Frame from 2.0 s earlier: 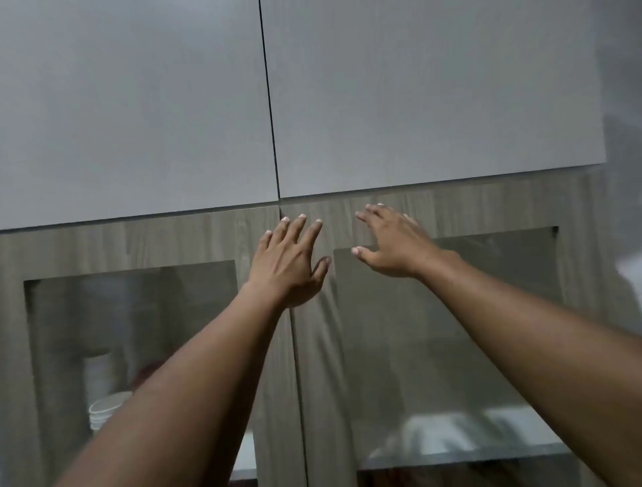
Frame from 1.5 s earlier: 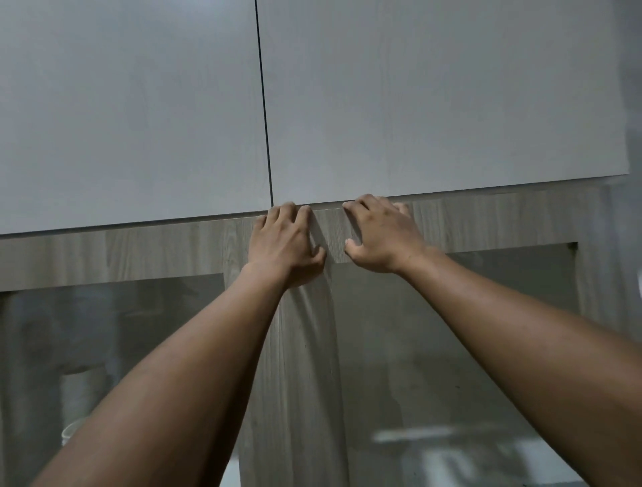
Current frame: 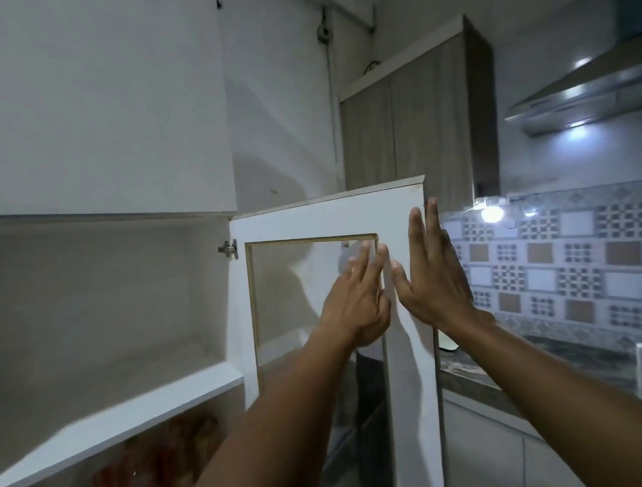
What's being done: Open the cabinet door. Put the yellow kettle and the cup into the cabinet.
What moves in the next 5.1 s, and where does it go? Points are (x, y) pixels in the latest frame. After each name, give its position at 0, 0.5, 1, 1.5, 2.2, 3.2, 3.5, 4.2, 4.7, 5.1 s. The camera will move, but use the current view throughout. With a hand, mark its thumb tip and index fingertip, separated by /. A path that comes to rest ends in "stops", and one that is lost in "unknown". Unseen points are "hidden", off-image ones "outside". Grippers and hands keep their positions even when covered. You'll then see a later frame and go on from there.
wood-framed glass cabinet door: (331, 372) (337, 362) (342, 385) (275, 374) stops
yellow plastic kettle: hidden hidden hidden hidden hidden hidden hidden outside (135, 351) (173, 328)
translucent cup with green lid: hidden hidden hidden hidden hidden hidden hidden outside (51, 384) (130, 336)
left hand: (391, 287)/(382, 245) (393, 318)/(391, 281) (346, 323)/(342, 282) outside unknown
right hand: (392, 260)/(424, 206) (412, 289)/(428, 245) (389, 307)/(392, 260) (5, 479)/(8, 406) unknown

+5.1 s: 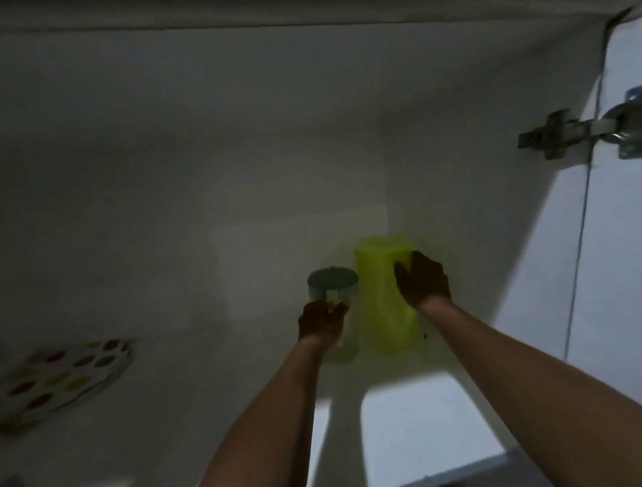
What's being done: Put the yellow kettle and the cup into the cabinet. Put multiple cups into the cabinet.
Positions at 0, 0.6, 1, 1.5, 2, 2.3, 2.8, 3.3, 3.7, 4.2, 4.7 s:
yellow plastic kettle: (387, 295) (381, 267) stops
translucent cup with green lid: (334, 311) (339, 281) (339, 287) hidden hidden hidden hidden hidden (339, 281) stops
translucent cup with green lid: hidden hidden hidden hidden hidden hidden hidden hidden outside (310, 320) (299, 291)
translucent cup with green lid: hidden hidden hidden hidden hidden hidden hidden hidden hidden (256, 350) (256, 293)
left hand: (348, 297)/(340, 318) (354, 269)/(339, 285) (331, 307)/(301, 308) unknown
right hand: (397, 262)/(409, 266) (381, 247)/(405, 243) (345, 279)/(351, 261) unknown

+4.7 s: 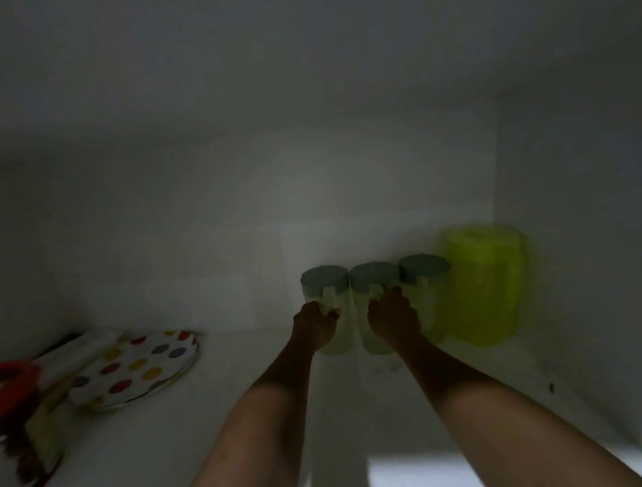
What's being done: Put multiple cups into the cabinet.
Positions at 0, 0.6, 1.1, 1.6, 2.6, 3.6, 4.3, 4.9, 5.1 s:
translucent cup with green lid: hidden hidden hidden hidden hidden outside (474, 329) stops
translucent cup with green lid: hidden hidden hidden hidden hidden outside (408, 330) (408, 337) (408, 337)
left hand: (340, 307)/(321, 309) (309, 404)/(281, 376) unknown
right hand: (373, 298)/(396, 293) (324, 369)/(343, 331) unknown

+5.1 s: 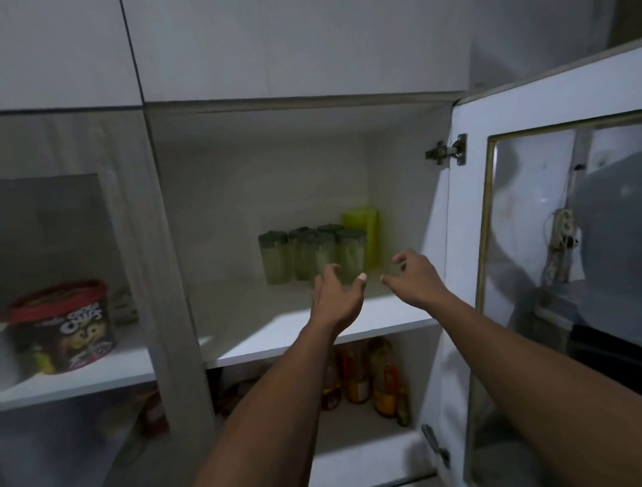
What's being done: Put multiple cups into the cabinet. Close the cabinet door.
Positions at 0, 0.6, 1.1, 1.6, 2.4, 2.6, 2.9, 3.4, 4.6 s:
wood-framed glass cabinet door: (567, 301) (567, 301) (542, 337) (531, 355) (382, 341) (368, 335) (356, 320) (356, 301) (356, 290)
left hand: (366, 271)/(342, 267) outside outside unknown
right hand: (381, 276)/(393, 261) outside unknown

